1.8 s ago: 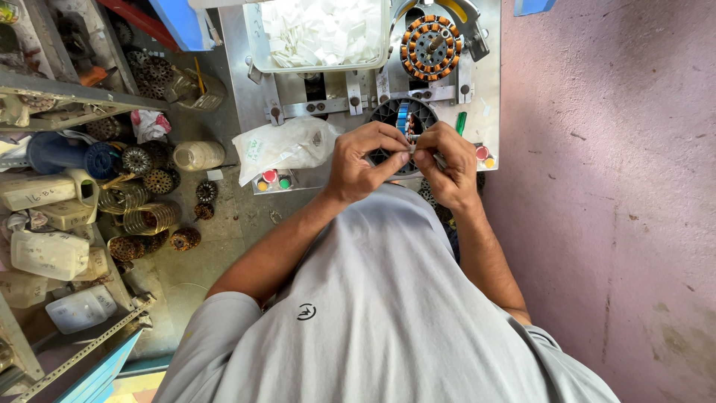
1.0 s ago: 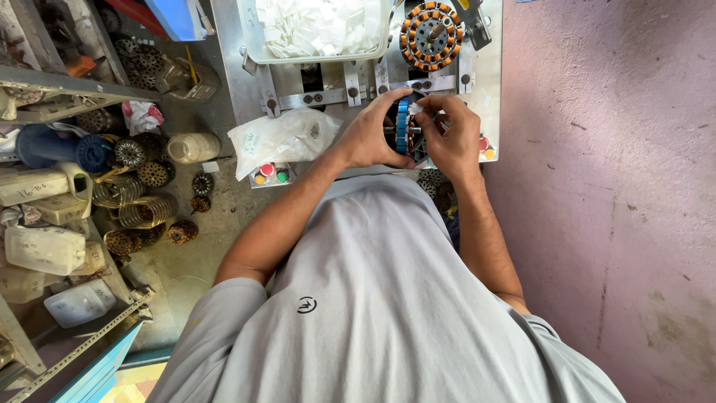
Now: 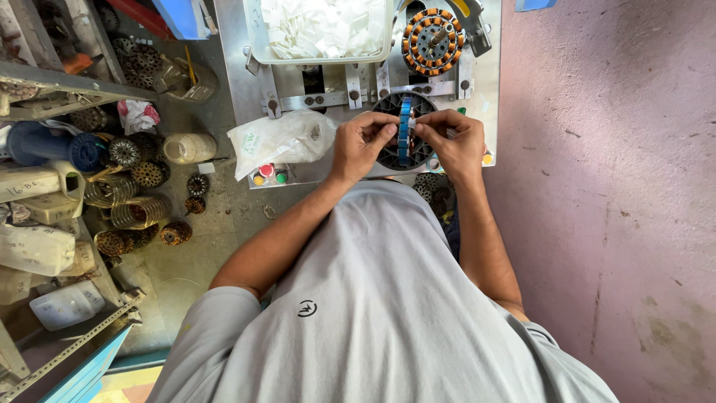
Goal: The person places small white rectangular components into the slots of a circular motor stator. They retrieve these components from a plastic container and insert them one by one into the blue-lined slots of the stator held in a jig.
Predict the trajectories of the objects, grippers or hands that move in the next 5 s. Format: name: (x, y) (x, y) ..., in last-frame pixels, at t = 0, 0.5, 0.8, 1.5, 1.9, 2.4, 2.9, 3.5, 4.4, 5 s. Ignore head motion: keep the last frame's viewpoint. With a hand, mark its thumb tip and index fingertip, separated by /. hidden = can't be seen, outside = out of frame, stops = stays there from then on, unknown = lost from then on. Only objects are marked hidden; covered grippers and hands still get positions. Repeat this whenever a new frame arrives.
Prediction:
small white insulating strip: hidden hidden hidden (437, 151) (414, 129) (419, 137) (418, 136) (422, 137) (422, 114) (413, 123)
left hand: (395, 128)/(398, 122) (394, 126)/(393, 126) (394, 127)/(392, 121) (433, 160)/(429, 152) (410, 125)/(414, 119) (414, 135)/(410, 133) (415, 141)/(415, 144) (417, 144)/(417, 136) (420, 169)/(411, 89) (415, 175)/(412, 103)
right hand: (416, 128)/(421, 121) (411, 128)/(415, 123) (413, 124)/(414, 118) (464, 112)/(419, 123) (416, 139)/(425, 133) (422, 139)/(430, 136) (422, 144)/(429, 140) (423, 142)/(433, 139) (425, 119)/(428, 108) (417, 129)/(415, 119)

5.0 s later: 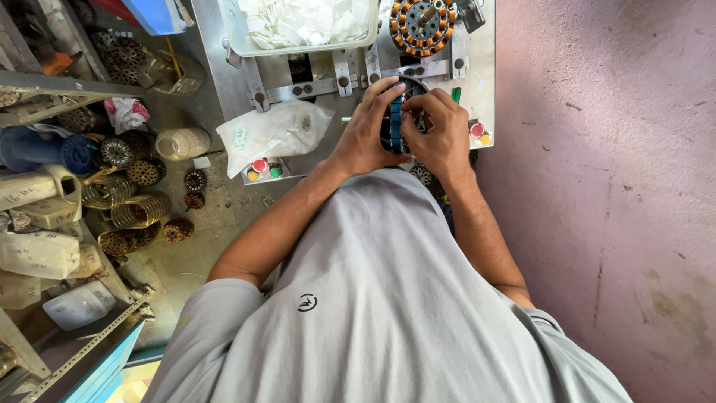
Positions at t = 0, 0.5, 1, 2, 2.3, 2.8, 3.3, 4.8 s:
small white insulating strip: hidden hidden hidden (426, 132) (403, 97) (407, 129) (412, 110) (408, 113)
left hand: (409, 162)/(402, 87) (384, 116)/(384, 110) (383, 116)/(385, 111) (418, 131)/(419, 128) (399, 101)/(401, 96) (405, 123)/(404, 111) (408, 116)/(406, 109) (415, 160)/(409, 94)
right hand: (408, 114)/(406, 104) (407, 115)/(410, 107) (401, 114)/(405, 109) (460, 86)/(406, 88) (422, 107)/(422, 91) (413, 126)/(418, 121) (419, 115)/(426, 110) (414, 120)/(414, 114)

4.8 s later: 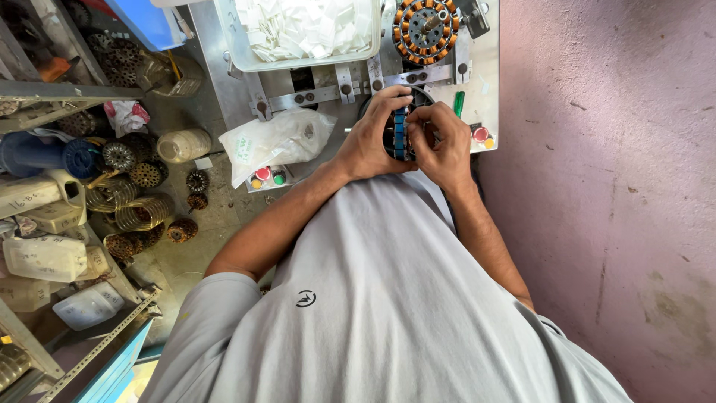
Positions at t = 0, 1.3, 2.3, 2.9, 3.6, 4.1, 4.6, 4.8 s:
small white insulating strip: hidden hidden (433, 142) (416, 117) (416, 118) (409, 125) (412, 111) (408, 118)
left hand: (416, 164)/(408, 99) (399, 128)/(400, 120) (427, 139)/(435, 120) (409, 113)/(419, 107) (412, 121)/(411, 115) (402, 129)/(403, 127) (413, 169)/(410, 90) (412, 170)/(408, 95)
right hand: (413, 124)/(413, 118) (431, 107)/(415, 96) (453, 92)/(420, 114) (416, 131)/(425, 116) (421, 120)/(428, 119) (412, 126)/(417, 116) (416, 116)/(418, 107) (414, 122)/(414, 115)

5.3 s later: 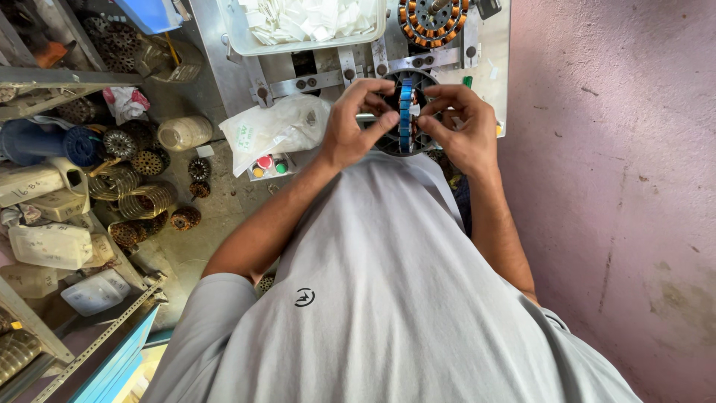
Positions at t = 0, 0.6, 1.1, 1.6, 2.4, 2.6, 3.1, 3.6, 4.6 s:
small white insulating strip: hidden hidden (426, 112) (421, 108) (418, 112) (420, 103) (414, 104) (411, 108) (409, 110)
left hand: (400, 123)/(396, 89) (393, 111)/(392, 103) (421, 113)/(416, 105) (412, 110)/(412, 104) (409, 116)/(409, 116) (417, 120)/(412, 98) (416, 160)/(412, 79) (416, 159)/(411, 83) (393, 116)/(395, 110)
right hand: (419, 119)/(426, 99) (412, 105)/(416, 96) (441, 100)/(421, 79) (425, 109)/(435, 104) (418, 117)/(425, 103) (425, 109)/(429, 98) (420, 110)/(423, 100) (418, 109)/(422, 104) (412, 112)/(415, 106)

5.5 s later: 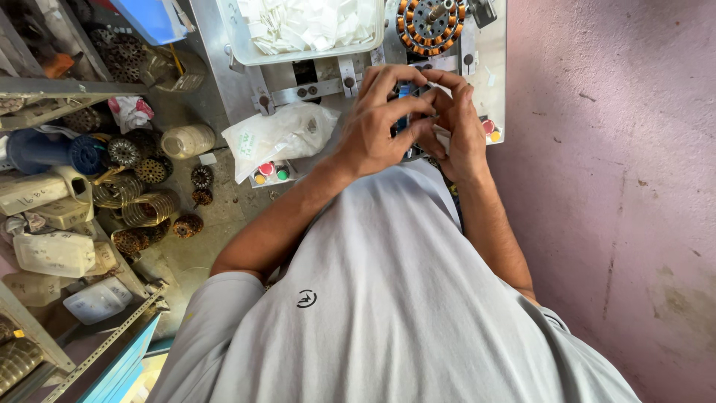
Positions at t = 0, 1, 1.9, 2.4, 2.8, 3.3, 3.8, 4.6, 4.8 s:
blue-edged motor stator: (403, 116) (404, 123) (404, 123) (403, 121) (402, 121) (398, 114) (398, 118) (399, 127) (394, 132)
small white insulating strip: (440, 130) (419, 107) (418, 99) (412, 105) (410, 110) (406, 109) (405, 114) hidden hidden
left hand: (429, 125)/(426, 118) (413, 109)/(410, 104) (416, 125)/(408, 87) (414, 161)/(411, 83) (414, 164)/(411, 85) (405, 143)/(395, 85) (390, 115)/(391, 110) (405, 120)/(409, 108) (417, 132)/(419, 128)
right hand: (471, 87)/(428, 76) (425, 108)/(432, 106) (423, 106)/(426, 97) (416, 113)/(418, 104) (415, 115)/(417, 108) (411, 115)/(416, 103) (408, 116)/(413, 110) (424, 95)/(413, 80) (450, 88)/(414, 78)

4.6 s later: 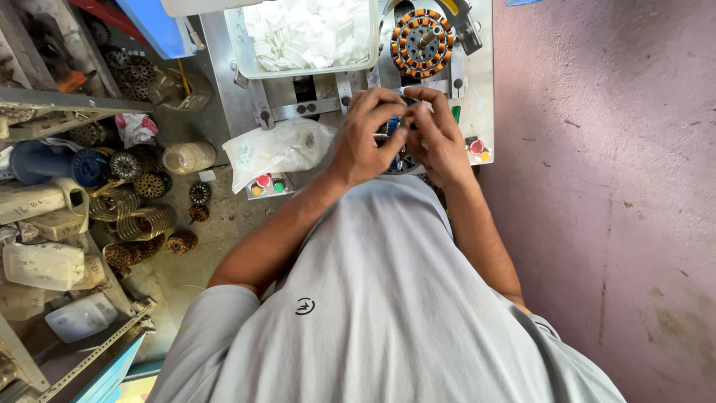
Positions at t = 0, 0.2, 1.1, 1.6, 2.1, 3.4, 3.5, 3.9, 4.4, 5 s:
small white insulating strip: hidden hidden (408, 135) (420, 134) (413, 140) (408, 119) (409, 120) (408, 123) (409, 127) hidden
left hand: (401, 133)/(406, 121) (413, 144)/(415, 140) (405, 133)/(400, 121) (417, 139)/(415, 132) (406, 147)/(407, 145) (413, 171)/(408, 97) (412, 163)/(405, 97) (393, 126)/(395, 120) (393, 127)/(395, 124) (426, 150)/(427, 144)
right hand: (420, 110)/(410, 97) (444, 103)/(410, 95) (413, 145)/(421, 132) (425, 134)/(431, 131) (415, 143)/(424, 137) (414, 124)/(415, 118) (413, 125)/(416, 116) (413, 123)/(417, 119) (410, 128)/(413, 123) (453, 88)/(423, 108)

